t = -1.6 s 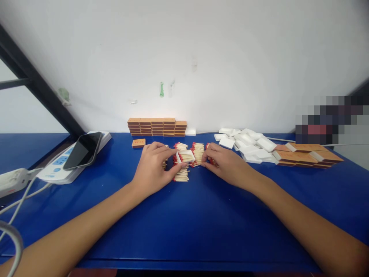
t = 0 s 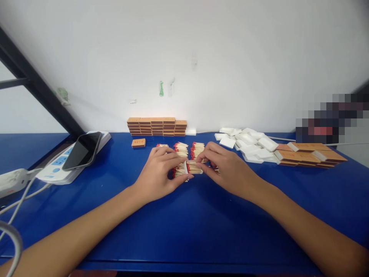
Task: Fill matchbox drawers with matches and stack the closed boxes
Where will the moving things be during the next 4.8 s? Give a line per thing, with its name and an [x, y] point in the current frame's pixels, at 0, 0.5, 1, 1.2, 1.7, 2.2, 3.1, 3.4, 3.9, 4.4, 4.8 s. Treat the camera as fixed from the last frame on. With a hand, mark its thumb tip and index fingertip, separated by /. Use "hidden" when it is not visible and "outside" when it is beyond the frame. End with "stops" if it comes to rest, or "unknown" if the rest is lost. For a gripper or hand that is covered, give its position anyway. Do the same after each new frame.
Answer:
white matchbox drawer: [194, 167] [194, 167] [193, 165] [194, 167] [190, 160] stops
left hand: [193, 177]/[190, 162] [193, 176]/[189, 161] [192, 175]/[189, 160] [193, 176]/[190, 161] [189, 170]/[184, 157] stops
right hand: [200, 163]/[199, 165] [201, 162]/[199, 164] [203, 160]/[204, 163] [201, 162]/[203, 165] [205, 158]/[206, 162] [207, 164]/[208, 168] [207, 162]/[207, 165] [208, 162]/[209, 167] [210, 168]/[211, 171] [208, 168]/[209, 170] [209, 165]/[212, 170]

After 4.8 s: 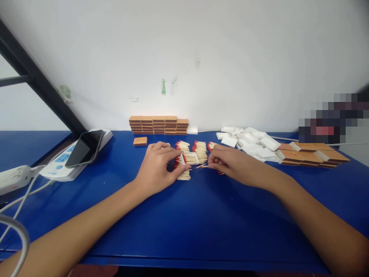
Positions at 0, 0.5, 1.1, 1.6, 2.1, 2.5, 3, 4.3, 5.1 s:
red-tipped match: [202, 166] [196, 160] hidden hidden hidden hidden hidden hidden hidden
right hand: [211, 163]/[214, 168] [202, 160]/[202, 162] [208, 160]/[207, 164] [210, 159]/[210, 162] [209, 160]/[209, 163] [211, 158]/[212, 163] [209, 165]/[210, 170] [209, 166]/[209, 170] [204, 163]/[206, 166]

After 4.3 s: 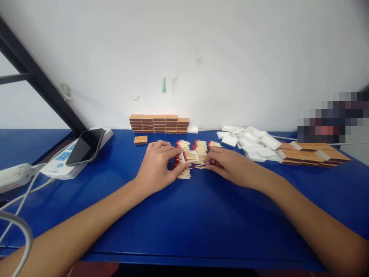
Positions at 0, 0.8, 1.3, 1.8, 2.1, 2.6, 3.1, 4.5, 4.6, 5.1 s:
white matchbox drawer: [191, 156] [195, 162] [196, 162] [196, 161] [190, 154] [191, 156] [192, 156] [195, 162] [193, 158] [190, 154]
left hand: [190, 164]/[184, 155] [194, 170]/[189, 157] [195, 172]/[191, 156] [195, 170]/[189, 156] [189, 163]/[184, 152] [190, 163]/[184, 153] [190, 165]/[185, 154] [194, 170]/[189, 158] [192, 166]/[186, 155] [189, 163]/[183, 152]
right hand: [209, 165]/[210, 169] [205, 162]/[206, 165] [203, 162]/[209, 165] [203, 158]/[208, 161] [207, 161]/[207, 165] [206, 164]/[207, 167] [205, 164]/[207, 167] [205, 156]/[207, 159] [208, 154]/[210, 159] [206, 162]/[205, 164]

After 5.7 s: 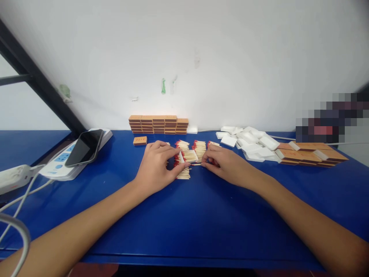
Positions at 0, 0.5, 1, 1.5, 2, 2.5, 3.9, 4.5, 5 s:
white matchbox drawer: [189, 155] [189, 157] [192, 159] [189, 154] [190, 155] [189, 155] [189, 154] [190, 155] [194, 162]
left hand: [188, 163]/[183, 152] [188, 165]/[183, 154] [191, 167]/[186, 156] [189, 163]/[183, 152] [189, 164]/[183, 152] [188, 164]/[183, 152] [189, 163]/[183, 152] [189, 163]/[183, 153] [194, 170]/[188, 158]

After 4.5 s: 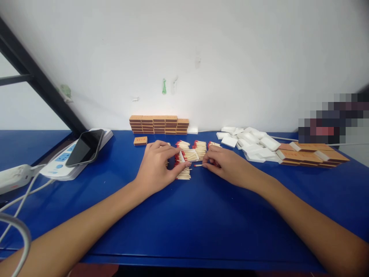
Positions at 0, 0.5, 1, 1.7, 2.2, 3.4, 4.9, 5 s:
white matchbox drawer: [190, 155] [195, 162] [191, 156] [188, 154] [195, 162] [195, 155] [175, 141] [175, 140]
left hand: [189, 164]/[184, 153] [194, 171]/[189, 158] [191, 164]/[184, 154] [189, 162]/[183, 152] [194, 170]/[189, 157] [195, 162]/[187, 155] [177, 147]/[170, 142] [176, 147]/[169, 141]
right hand: [206, 163]/[207, 167] [204, 157]/[204, 160] [208, 156]/[206, 159] [207, 161]/[209, 166] [202, 159]/[202, 161] [171, 197]/[167, 197] [186, 118]/[187, 121] [189, 118]/[190, 122]

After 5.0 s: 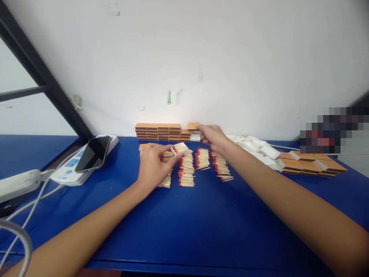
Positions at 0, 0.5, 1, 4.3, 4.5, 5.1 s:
white matchbox drawer: [180, 148] [187, 152] [188, 158] hidden hidden hidden
orange matchbox sleeve: [194, 126] [202, 151] [198, 158] [152, 146] [153, 147] hidden
left hand: [182, 155]/[175, 149] [187, 159]/[182, 150] [192, 169]/[189, 155] [151, 149]/[154, 137] [159, 145]/[160, 136] [184, 159]/[185, 151]
right hand: [193, 126]/[194, 131] [206, 150]/[209, 160] [204, 157]/[198, 151] [208, 166]/[206, 177] [230, 145]/[232, 140] [227, 150]/[227, 152]

